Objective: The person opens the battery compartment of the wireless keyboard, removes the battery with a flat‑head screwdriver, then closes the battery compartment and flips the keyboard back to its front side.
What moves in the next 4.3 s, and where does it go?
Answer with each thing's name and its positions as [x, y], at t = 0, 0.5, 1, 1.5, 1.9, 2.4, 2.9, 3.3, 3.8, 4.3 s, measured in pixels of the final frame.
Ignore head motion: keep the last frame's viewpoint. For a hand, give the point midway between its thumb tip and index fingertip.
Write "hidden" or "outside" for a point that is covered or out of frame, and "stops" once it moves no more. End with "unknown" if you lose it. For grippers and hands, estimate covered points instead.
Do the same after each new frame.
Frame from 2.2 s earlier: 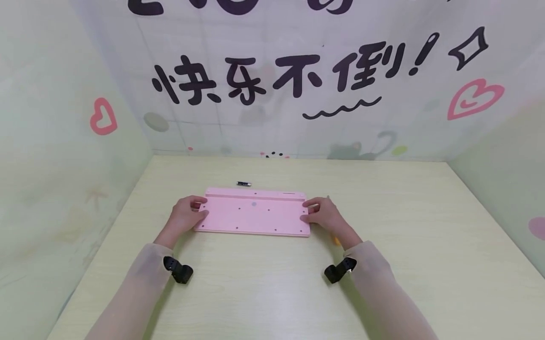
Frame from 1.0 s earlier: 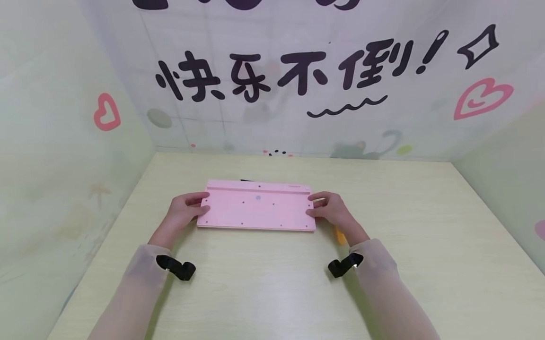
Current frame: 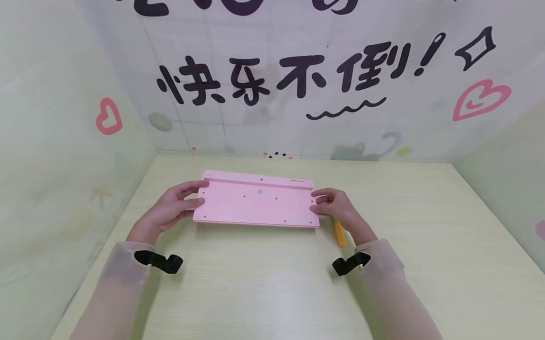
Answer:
pink wireless keyboard: [257, 200] [255, 199] [254, 194] [250, 187] [248, 180] [248, 170] [246, 172] [247, 173] [250, 170] [256, 170]
left hand: [206, 193] [204, 190] [205, 178] [202, 162] [202, 146] [207, 129] [213, 130] [221, 129] [229, 127] [247, 119]
right hand: [312, 203] [309, 204] [305, 202] [300, 201] [294, 199] [291, 195] [270, 197] [255, 194] [252, 187] [259, 182]

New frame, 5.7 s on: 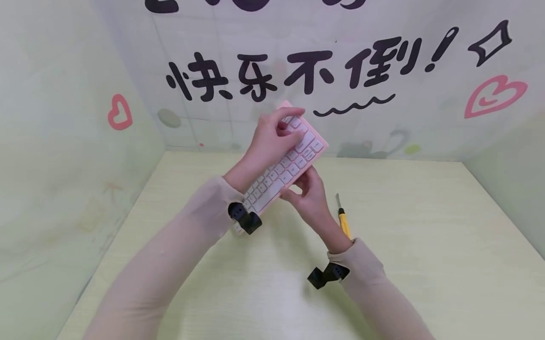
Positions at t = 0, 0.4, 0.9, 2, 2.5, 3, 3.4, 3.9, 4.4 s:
pink wireless keyboard: [275, 168] [280, 173] [284, 172] [290, 163] [289, 164] [276, 174] [273, 181] [269, 185] [266, 190]
left hand: [304, 120] [298, 137] [271, 163] [230, 192] [231, 194] [220, 199] [214, 201] [210, 198] [205, 195]
right hand: [284, 173] [292, 179] [300, 177] [309, 169] [309, 169] [317, 167] [325, 165] [327, 167] [326, 178]

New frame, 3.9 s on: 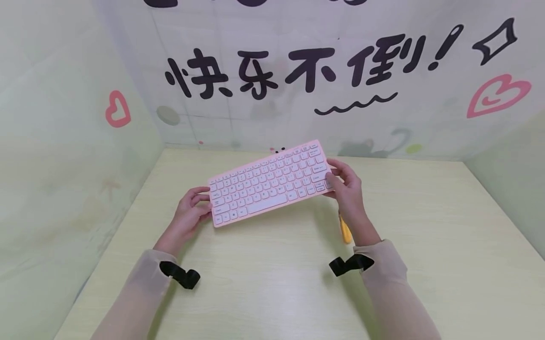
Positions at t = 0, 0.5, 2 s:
pink wireless keyboard: [269, 184] [266, 189] [269, 209]
right hand: [328, 167] [327, 178] [325, 213]

